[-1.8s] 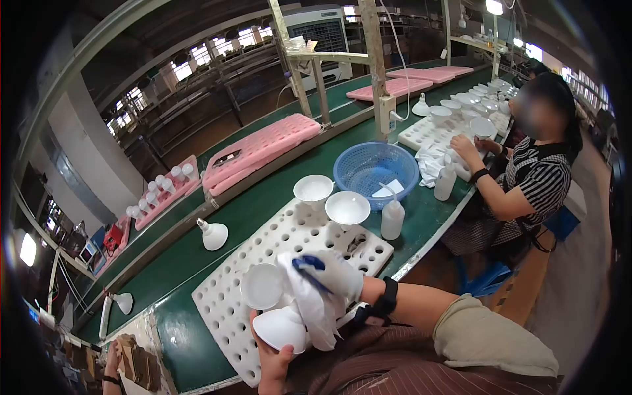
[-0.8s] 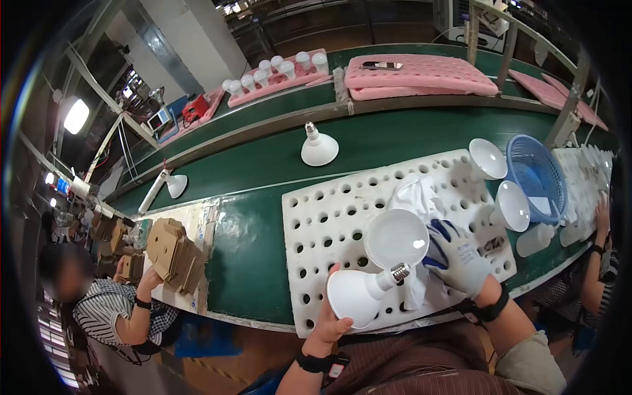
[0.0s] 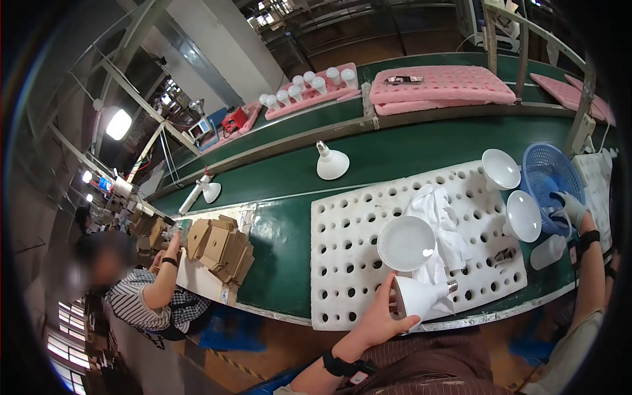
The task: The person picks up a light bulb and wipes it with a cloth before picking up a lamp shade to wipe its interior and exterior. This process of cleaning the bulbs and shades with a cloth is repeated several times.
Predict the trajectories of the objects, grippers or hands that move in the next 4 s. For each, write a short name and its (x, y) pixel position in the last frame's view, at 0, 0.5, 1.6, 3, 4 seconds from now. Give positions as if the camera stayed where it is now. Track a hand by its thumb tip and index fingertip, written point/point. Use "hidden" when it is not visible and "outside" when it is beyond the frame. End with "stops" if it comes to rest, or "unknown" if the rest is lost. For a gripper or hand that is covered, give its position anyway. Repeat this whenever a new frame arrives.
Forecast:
white reflector light bulb: (418, 296) (419, 298) (442, 305) (417, 310) (396, 352)
small white paper sheet: (555, 209) (554, 203) (467, 314) hidden (432, 335)
left hand: (417, 319)/(393, 273) (423, 315)/(392, 274) (440, 334)/(436, 277) (391, 309)/(431, 291) (362, 320)/(426, 326)
right hand: (557, 216)/(554, 192) (554, 215)/(554, 203) (467, 324)/(471, 293) (434, 347)/(437, 319) (441, 351)/(433, 323)

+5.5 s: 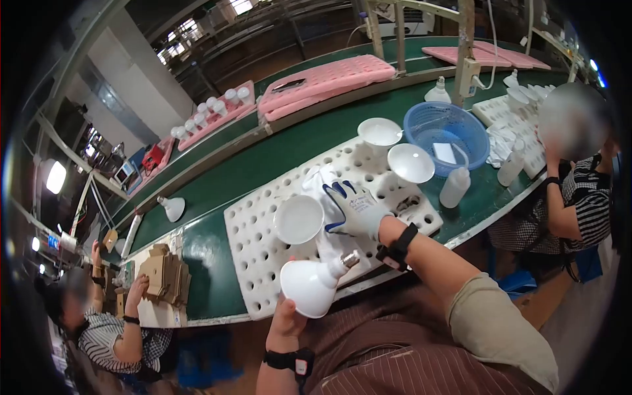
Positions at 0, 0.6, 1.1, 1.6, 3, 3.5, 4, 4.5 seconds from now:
white reflector light bulb: (314, 282) (279, 277) (285, 272) (292, 278) (299, 275) (335, 257) (330, 276) (341, 275)
white wiping cloth: (336, 219) (310, 282) (316, 256) (369, 222) (342, 261) (382, 277) (375, 272) (388, 296)
left hand: (291, 300)/(296, 261) (298, 281)/(300, 254) (308, 276)/(277, 249) (266, 272)/(299, 246) (269, 265)/(290, 246) (285, 264)/(280, 240) (240, 245)/(231, 227) (319, 290)/(289, 250)
right hand: (331, 226)/(328, 188) (312, 274)/(305, 255) (336, 253)/(327, 223) (383, 213)/(377, 188) (343, 236)/(334, 221) (354, 262)/(344, 230) (358, 273)/(351, 237) (357, 275)/(347, 242)

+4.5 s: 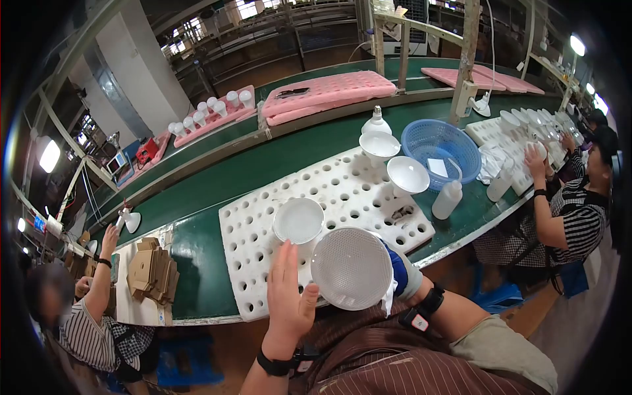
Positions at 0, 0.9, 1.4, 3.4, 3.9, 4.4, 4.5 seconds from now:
white reflector light bulb: (352, 269) (347, 286) (253, 241) (210, 181) stops
white wiping cloth: (390, 294) (355, 252) (364, 254) hidden hidden (355, 264) (355, 264)
left hand: (326, 286)/(294, 247) (343, 284)/(349, 265) (267, 249)/(263, 233) unknown
right hand: (360, 274)/(350, 243) (352, 246)/(341, 226) (359, 241)/(356, 223) unknown

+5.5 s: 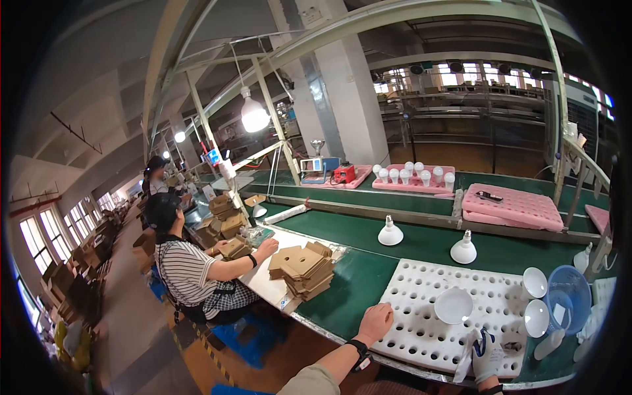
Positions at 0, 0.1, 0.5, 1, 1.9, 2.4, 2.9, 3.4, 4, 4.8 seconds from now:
white wiping cloth: (466, 357) (465, 357) (466, 358) (488, 343) (469, 319) (465, 311) (488, 330) (483, 346) (472, 356) (466, 368)
white reflector light bulb: (453, 306) (453, 306) (453, 306) (450, 311) (434, 314) (463, 332) (469, 334) (463, 336) (461, 342) (453, 342)
left hand: (391, 313)/(390, 313) (393, 312)/(392, 309) (445, 313)/(442, 315) (443, 312)/(446, 309) (421, 306)/(436, 309) (449, 330)/(462, 317) (456, 336)/(461, 310) (453, 341)/(452, 310) (455, 334)/(457, 313) (441, 342)/(448, 321)
right hand: (477, 347)/(484, 332) (476, 346)/(484, 332) (474, 345)/(482, 333) (493, 333)/(500, 321) (476, 311)/(477, 306) (470, 316)/(463, 314) (491, 318)/(486, 310) (486, 331)/(483, 322) (478, 346)/(477, 335) (459, 360)/(460, 352)

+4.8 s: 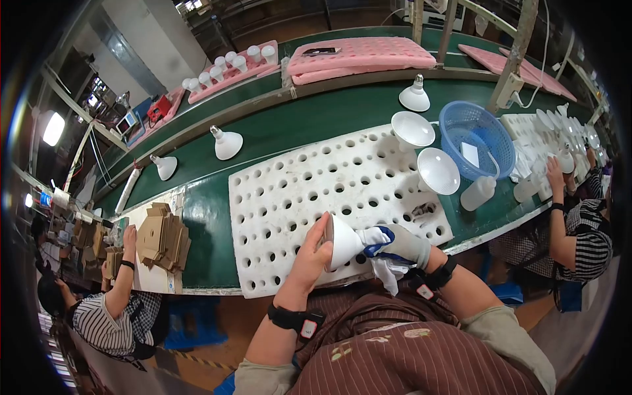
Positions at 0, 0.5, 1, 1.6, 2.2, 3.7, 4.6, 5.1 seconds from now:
white reflector light bulb: (345, 242) (344, 238) (344, 241) (343, 242) (342, 248) (342, 253) (342, 257) (342, 260)
left hand: (330, 247)/(326, 215) (329, 257)/(328, 220) (330, 243)/(329, 219) (328, 235)/(334, 221) (327, 256)/(327, 223) (329, 238)/(330, 221) (330, 259)/(328, 220) (332, 265)/(328, 224)

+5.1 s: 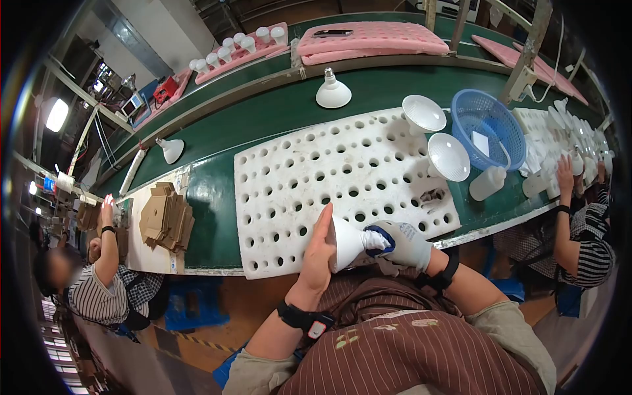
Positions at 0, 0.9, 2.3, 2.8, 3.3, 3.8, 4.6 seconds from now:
white wiping cloth: (377, 244) (379, 244) (384, 251) (386, 251) (386, 250) (386, 246) (391, 245)
white reflector light bulb: (347, 243) (347, 240) (348, 225) (347, 223) (347, 223) (350, 215) (352, 213)
left hand: (335, 248)/(333, 205) (334, 244)/(333, 204) (334, 235)/(333, 199) (332, 223)/(334, 196) (331, 234)/(334, 197) (327, 244)/(331, 209) (330, 228)/(333, 198)
right hand: (373, 250)/(369, 235) (371, 249)/(371, 235) (367, 243)/(368, 228) (367, 242)/(370, 226) (369, 243)/(369, 228) (370, 233)/(366, 222) (371, 233)/(368, 223)

